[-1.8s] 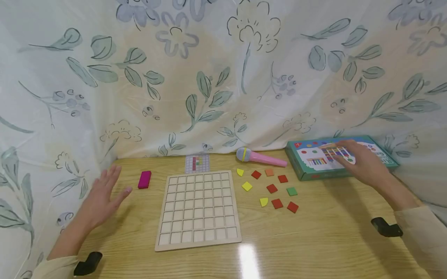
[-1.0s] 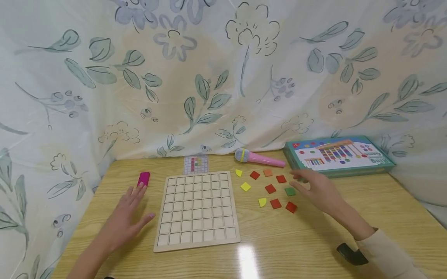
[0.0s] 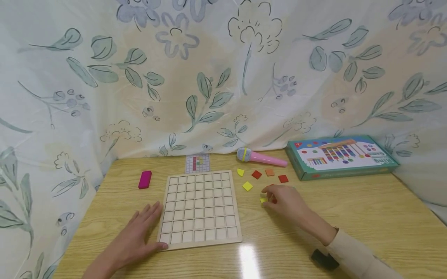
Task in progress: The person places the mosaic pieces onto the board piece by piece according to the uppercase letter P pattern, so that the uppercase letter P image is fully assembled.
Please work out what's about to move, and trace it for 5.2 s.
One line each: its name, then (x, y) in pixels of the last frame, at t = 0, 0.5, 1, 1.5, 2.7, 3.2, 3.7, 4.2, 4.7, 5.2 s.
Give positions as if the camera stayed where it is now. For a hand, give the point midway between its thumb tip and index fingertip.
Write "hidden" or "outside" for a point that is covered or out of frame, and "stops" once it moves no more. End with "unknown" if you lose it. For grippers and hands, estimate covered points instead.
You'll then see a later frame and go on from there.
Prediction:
yellow quarter-circle mosaic tile: (263, 200) hidden hidden hidden (209, 185) stops
orange square mosaic tile: (270, 172) (270, 172) (270, 172) (270, 172) (270, 172) (270, 172) (269, 172) (268, 172) (268, 171) (252, 174)
right hand: (265, 200) (259, 199) (258, 196) (247, 189) (205, 181) (209, 179) (260, 169) (269, 172) (268, 171) (250, 172)

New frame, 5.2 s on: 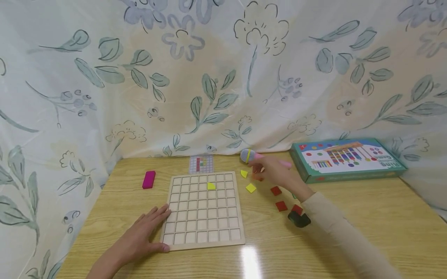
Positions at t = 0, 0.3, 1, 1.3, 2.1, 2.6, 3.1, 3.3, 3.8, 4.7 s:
orange square mosaic tile: (256, 176) (241, 178) (208, 183) (203, 186) stops
red square mosaic tile: (260, 176) (260, 176) (260, 176) (260, 176) (260, 176) (260, 176) (259, 176) (258, 177) (258, 179) (223, 178)
right hand: (253, 173) (237, 175) (204, 182) (199, 183) (206, 176) (254, 173) (258, 175) (257, 177) (257, 175) (221, 176)

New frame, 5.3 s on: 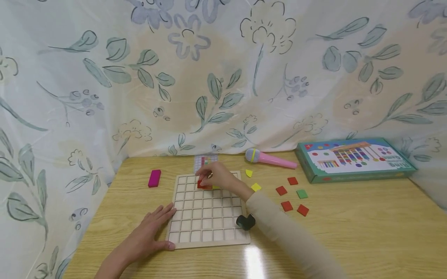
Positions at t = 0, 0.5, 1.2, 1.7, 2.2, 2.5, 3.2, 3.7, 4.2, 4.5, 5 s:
red square mosaic tile: (292, 181) (292, 181) (292, 181) (292, 181) (292, 181) (292, 180) (280, 175) (259, 176) (229, 181) (214, 184) (198, 194)
right hand: (199, 180) (195, 182) (205, 179) (254, 176) (290, 180) (291, 181) (277, 176) (255, 176) (225, 181) (210, 184) (194, 191)

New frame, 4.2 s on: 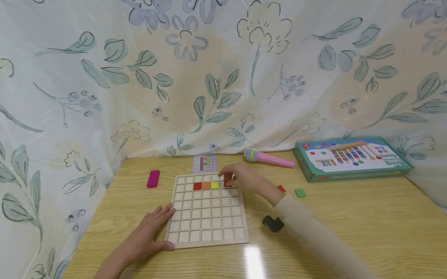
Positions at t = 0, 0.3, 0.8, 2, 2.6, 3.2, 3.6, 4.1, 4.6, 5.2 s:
red square mosaic tile: (228, 181) (213, 184) (198, 194) stops
red square mosaic tile: (281, 188) (281, 188) (281, 188) (281, 188) (279, 190) (281, 188) (277, 184) (257, 182) (227, 191) (201, 200)
right hand: (224, 181) (209, 184) (193, 191) (222, 184) (278, 188) (281, 190) (275, 185) (255, 183) (224, 190) (199, 198)

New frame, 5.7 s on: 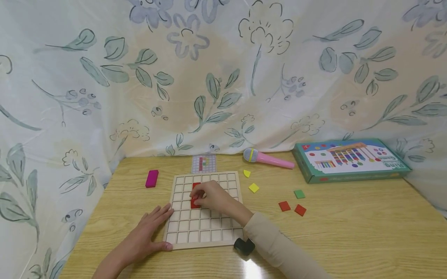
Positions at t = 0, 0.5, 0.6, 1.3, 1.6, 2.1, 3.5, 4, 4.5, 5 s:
red square mosaic tile: (284, 206) (284, 206) (284, 206) (284, 206) (284, 206) (284, 206) (258, 202) (218, 205) (195, 210) (194, 213)
right hand: (193, 202) (194, 202) (196, 201) (198, 201) (212, 200) (265, 197) (254, 200) (213, 205) (190, 210) (190, 212)

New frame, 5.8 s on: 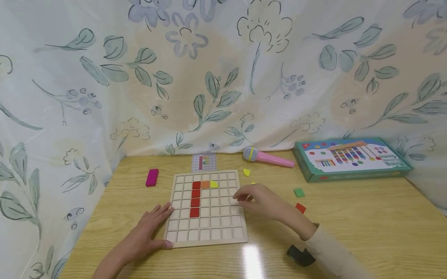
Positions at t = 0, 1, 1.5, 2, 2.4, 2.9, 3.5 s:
red square mosaic tile: (300, 208) (295, 210) (273, 208) (241, 207) (215, 212) (195, 221) (194, 224)
right hand: (238, 203) (292, 210) (271, 206) (238, 206) (211, 212) (191, 218) (189, 220)

